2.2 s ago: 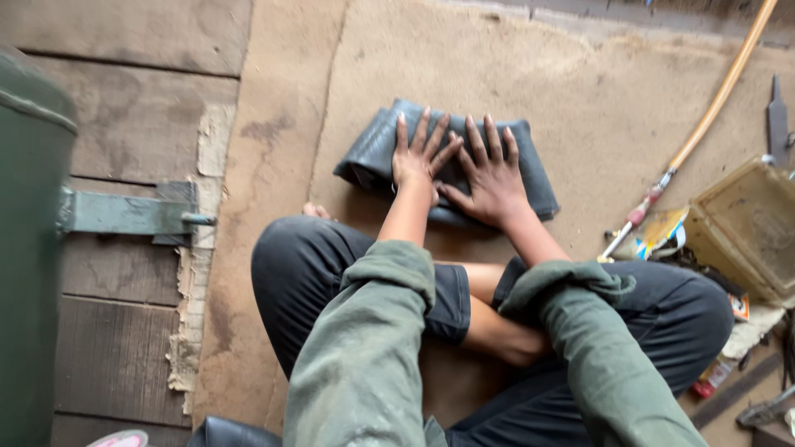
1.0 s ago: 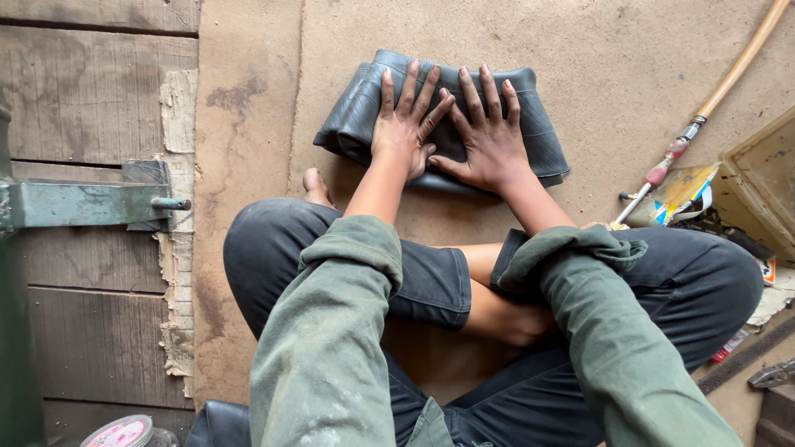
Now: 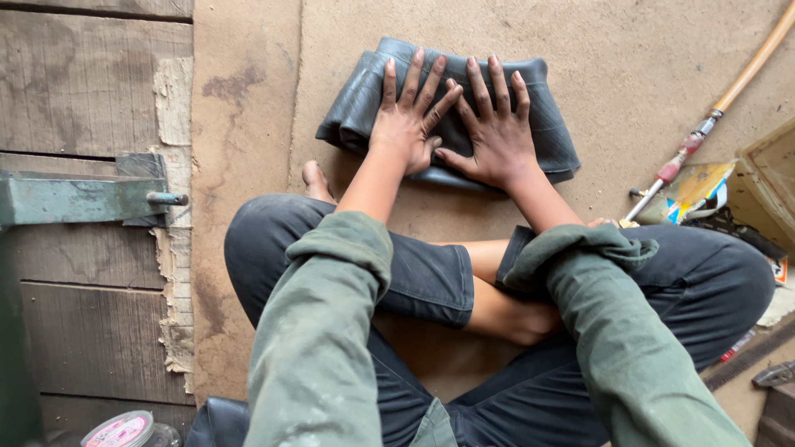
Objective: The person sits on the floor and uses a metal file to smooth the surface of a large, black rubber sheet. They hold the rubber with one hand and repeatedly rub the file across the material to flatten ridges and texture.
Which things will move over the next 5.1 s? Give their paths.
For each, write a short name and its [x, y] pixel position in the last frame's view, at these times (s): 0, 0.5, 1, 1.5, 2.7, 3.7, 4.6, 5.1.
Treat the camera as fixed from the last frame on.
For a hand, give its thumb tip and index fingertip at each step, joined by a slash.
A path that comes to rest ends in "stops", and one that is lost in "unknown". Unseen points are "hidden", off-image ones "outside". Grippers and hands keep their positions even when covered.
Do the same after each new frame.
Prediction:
black rubber inner tube: [447, 117] [449, 110] [449, 109] [465, 111] [739, 116] [652, 198] [633, 189] [646, 229]
left hand: [441, 140]/[460, 82] [442, 137]/[459, 75] [444, 139]/[462, 76] [316, 100]/[341, 108] outside [592, 328]/[584, 269] [549, 332]/[554, 328] [545, 341]/[535, 315]
right hand: [439, 150]/[454, 80] [438, 148]/[455, 75] [441, 146]/[458, 75] [452, 156]/[453, 109] [713, 227]/[708, 208] [520, 329]/[527, 309] [599, 256]/[590, 243] [596, 287]/[593, 290]

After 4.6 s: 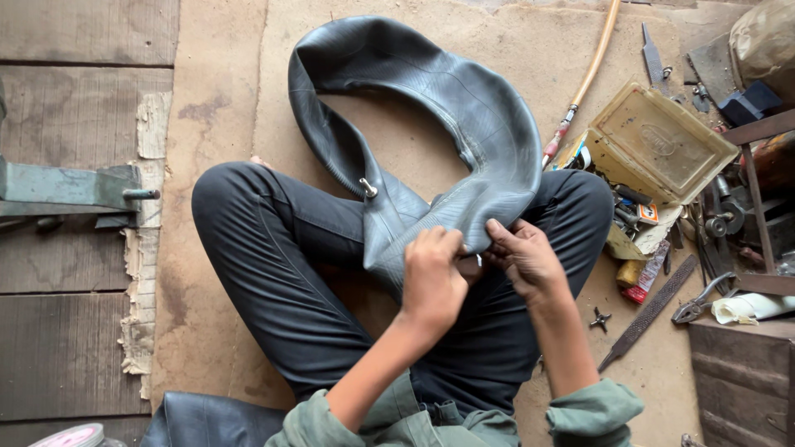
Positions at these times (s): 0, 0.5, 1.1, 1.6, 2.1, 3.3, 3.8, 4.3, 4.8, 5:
black rubber inner tube: [491, 155] [493, 159] [483, 158] [473, 188] [461, 185] [478, 193] [440, 187] [425, 209] [417, 212] [409, 215]
long flat metal file: [650, 312] [650, 312] [650, 312] [650, 312] [650, 312] [720, 303] [512, 291] [472, 265] [477, 272] [470, 272]
left hand: [461, 260]/[462, 250] [452, 248]/[443, 234] [434, 242]/[438, 251] [441, 281]/[442, 287] [439, 272]/[443, 281] [448, 285]/[445, 281] [420, 267]/[427, 272] [429, 292]/[429, 282] [415, 273]/[424, 283] [407, 274]/[424, 278]
right hand: [494, 223]/[489, 221] [485, 220]/[488, 231] [478, 250]/[472, 243] [485, 284]/[473, 291] [449, 285]/[450, 282] [709, 330]/[706, 330] [541, 390]/[553, 335] [493, 344]/[504, 295] [499, 359]/[511, 310] [494, 356]/[506, 307]

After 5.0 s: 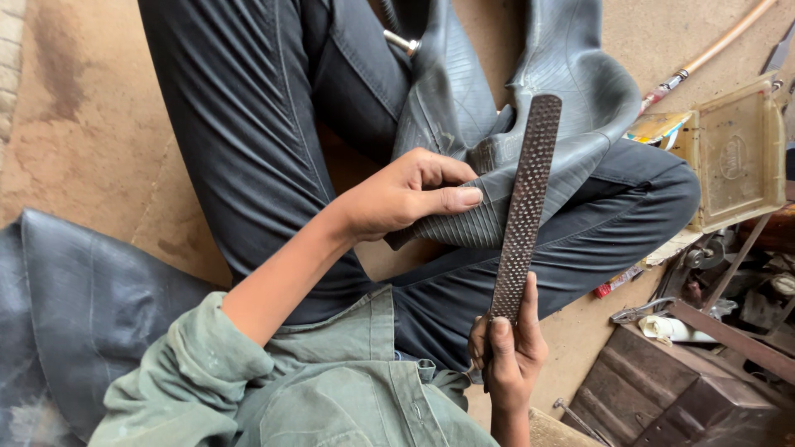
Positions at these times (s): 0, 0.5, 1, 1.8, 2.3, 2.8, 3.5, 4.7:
black rubber inner tube: [522, 118] [509, 122] [550, 137] [526, 112] [546, 104] [533, 89] [538, 96] [541, 69]
long flat metal file: [524, 221] [526, 206] [519, 213] [550, 158] [519, 149] [500, 224] [513, 274] [546, 221]
left hand: [475, 199]/[486, 211] [483, 221]/[481, 220] [484, 211]/[487, 212] [478, 195]/[484, 204] [477, 192]/[477, 202] [474, 188]/[479, 195] [479, 197]/[485, 206] [473, 197]/[484, 189]
right hand: [500, 319]/[532, 272] [507, 316]/[536, 262] [501, 324]/[525, 270] [518, 281]/[544, 229] [497, 261]/[526, 218] [481, 314]/[510, 273] [501, 358]/[531, 317] [513, 325]/[552, 279]

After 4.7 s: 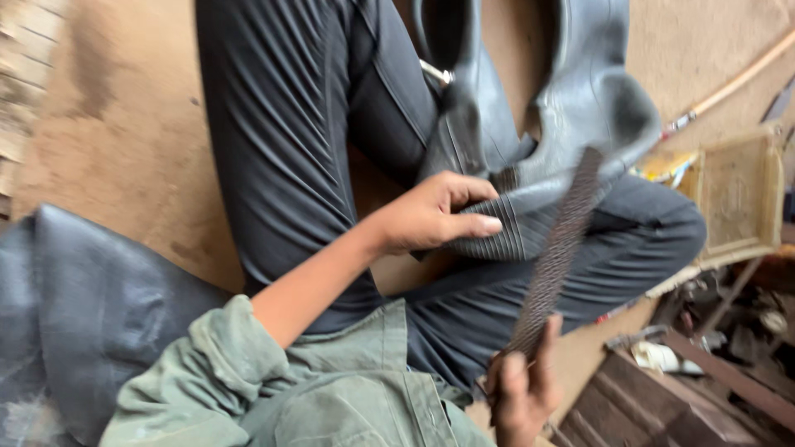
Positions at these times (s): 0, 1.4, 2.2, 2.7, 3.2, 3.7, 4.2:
black rubber inner tube: [571, 124] [584, 122] [588, 108] [586, 109] [590, 107] [588, 99] [583, 104]
long flat metal file: [555, 261] [522, 284] [542, 198] [524, 242] [522, 285] [524, 269] [563, 228]
left hand: [495, 232]/[505, 225] [502, 228]/[514, 216] [506, 226]/[519, 216] [503, 230]/[523, 215] [505, 227]/[524, 214] [504, 233]/[519, 221] [511, 236]/[513, 228]
right hand: [516, 357]/[556, 316] [501, 367]/[530, 323] [524, 289]/[547, 250] [500, 322]/[528, 288] [511, 355]/[530, 316] [514, 345]/[534, 307] [521, 313]/[556, 279]

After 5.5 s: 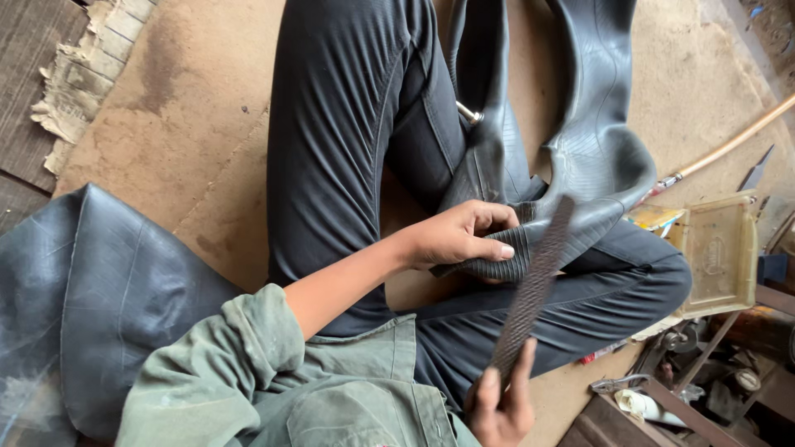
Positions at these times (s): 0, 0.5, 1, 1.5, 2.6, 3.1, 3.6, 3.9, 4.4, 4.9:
black rubber inner tube: [581, 149] [582, 156] [579, 151] [586, 154] [592, 167] [590, 163] [588, 163] [596, 165] [598, 158] [589, 156]
long flat metal file: [529, 300] [561, 262] [564, 228] [564, 205] [511, 270] [520, 288] [569, 283] [541, 212] [530, 263] [518, 295]
right hand: [496, 365]/[532, 333] [508, 345]/[549, 314] [521, 312]/[555, 274] [528, 285]/[562, 248] [498, 346]/[529, 309] [499, 365]/[528, 329] [516, 357]/[550, 325] [510, 296]/[540, 262] [495, 342]/[529, 310] [488, 367]/[521, 334]

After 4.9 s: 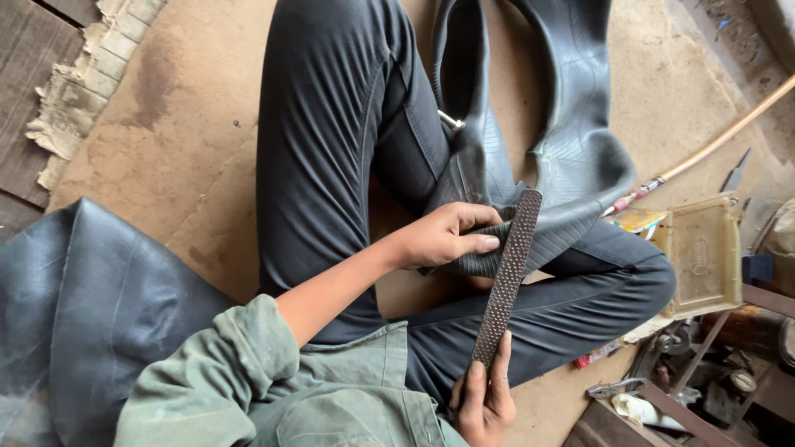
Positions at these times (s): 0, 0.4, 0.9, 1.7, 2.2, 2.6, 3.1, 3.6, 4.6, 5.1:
black rubber inner tube: [565, 151] [562, 151] [564, 146] [564, 151] [567, 149] [575, 154] [580, 148] [572, 152] [571, 193] [582, 201]
long flat metal file: [504, 289] [544, 228] [546, 197] [522, 283] [562, 239] [528, 229] [517, 264] [503, 297] [479, 283] [534, 227]
left hand: [497, 244]/[507, 243] [498, 244]/[505, 242] [501, 242]/[511, 241] [495, 245]/[504, 245] [499, 246]/[512, 243] [495, 248]/[510, 246] [495, 257]/[507, 252] [492, 250]/[504, 248] [484, 250]/[491, 249] [490, 261]/[505, 253]
right hand: [477, 361]/[509, 328] [507, 305]/[531, 270] [504, 282]/[543, 246] [489, 367]/[522, 328] [502, 318]/[545, 289] [496, 307]/[530, 274] [487, 333]/[518, 302] [474, 368]/[508, 335] [466, 374]/[493, 329] [497, 317]/[534, 279]

